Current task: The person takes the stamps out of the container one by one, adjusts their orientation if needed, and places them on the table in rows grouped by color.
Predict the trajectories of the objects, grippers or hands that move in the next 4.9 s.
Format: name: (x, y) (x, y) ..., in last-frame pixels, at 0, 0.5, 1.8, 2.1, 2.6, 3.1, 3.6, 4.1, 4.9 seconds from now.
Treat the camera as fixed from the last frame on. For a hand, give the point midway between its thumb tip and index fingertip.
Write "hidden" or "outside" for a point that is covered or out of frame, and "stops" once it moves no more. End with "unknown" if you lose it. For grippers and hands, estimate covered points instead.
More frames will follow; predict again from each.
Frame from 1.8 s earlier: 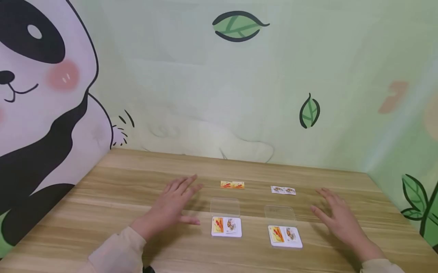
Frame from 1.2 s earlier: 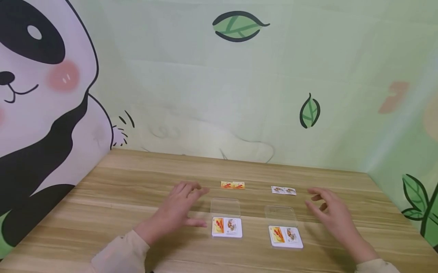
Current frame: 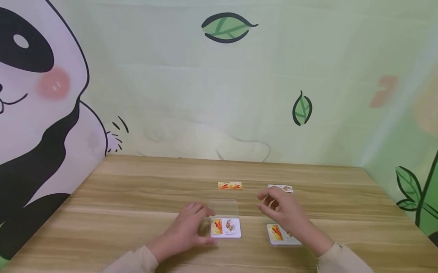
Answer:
yellow and orange stamp: (217, 227) (217, 227) (217, 226) (217, 225) (218, 227) (218, 227) (218, 224) (219, 216) (230, 192)
right hand: (252, 198) (232, 206) (214, 218) (214, 218) (216, 216) (216, 214) (216, 212) (219, 205) (231, 184)

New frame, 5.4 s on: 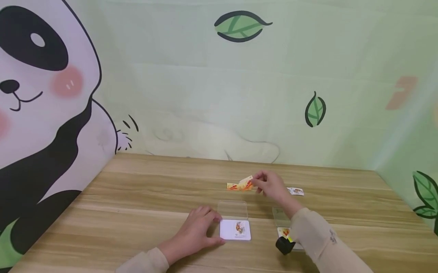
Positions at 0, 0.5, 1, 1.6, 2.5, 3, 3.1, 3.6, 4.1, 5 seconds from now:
yellow and orange stamp: (246, 184) (253, 181) (257, 182) (257, 184) stops
right hand: (247, 177) (253, 176) (257, 178) (257, 181) (258, 182) (257, 182) (257, 182) (257, 178) (257, 169) (249, 180)

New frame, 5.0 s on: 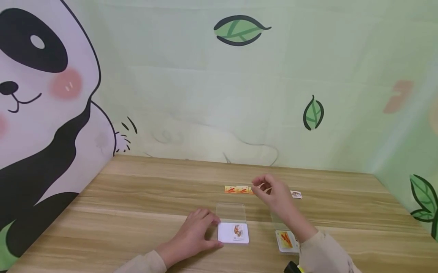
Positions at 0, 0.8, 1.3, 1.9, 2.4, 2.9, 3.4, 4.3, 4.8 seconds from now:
white stamp with brown figure: (237, 232) (237, 232) (237, 232) (238, 231) (238, 231) (238, 231) (238, 231) (239, 231) (243, 224)
right hand: (248, 182) (240, 203) (236, 214) (234, 219) (235, 221) (235, 222) (237, 220) (240, 219) (245, 213)

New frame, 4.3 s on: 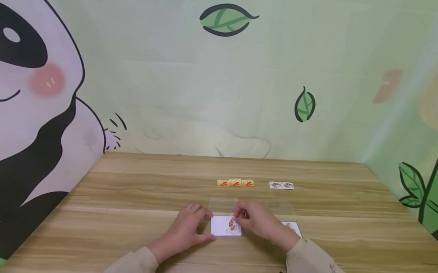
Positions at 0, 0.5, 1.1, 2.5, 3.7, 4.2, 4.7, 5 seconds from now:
white stamp with brown figure: (232, 224) (236, 217) (246, 201) (282, 177) (297, 181) (301, 184) stops
right hand: (232, 213) (237, 207) (248, 194) (280, 174) (294, 179) (298, 182) stops

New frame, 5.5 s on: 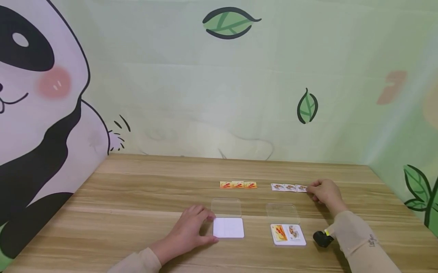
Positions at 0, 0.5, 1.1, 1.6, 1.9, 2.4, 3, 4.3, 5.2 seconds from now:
left hand: (214, 221) (215, 222) (217, 218) (228, 218) (237, 219) (257, 222) (267, 228) stops
right hand: (300, 186) (301, 184) (302, 182) (297, 182) (294, 185) (285, 197) (277, 211) (271, 223) (272, 221)

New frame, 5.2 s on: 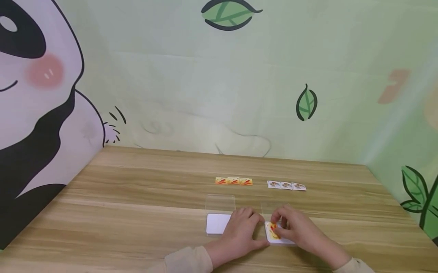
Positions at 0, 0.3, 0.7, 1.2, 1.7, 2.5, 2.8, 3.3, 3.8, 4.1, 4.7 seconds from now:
yellow and orange stamp: (274, 231) (275, 231) (275, 231) (276, 232) (277, 232) (278, 224) (279, 212) (278, 197) (273, 184) (269, 180) (264, 180)
right hand: (267, 219) (267, 218) (267, 217) (267, 218) (270, 217) (274, 212) (276, 203) (276, 188) (271, 177) (268, 175) (263, 175)

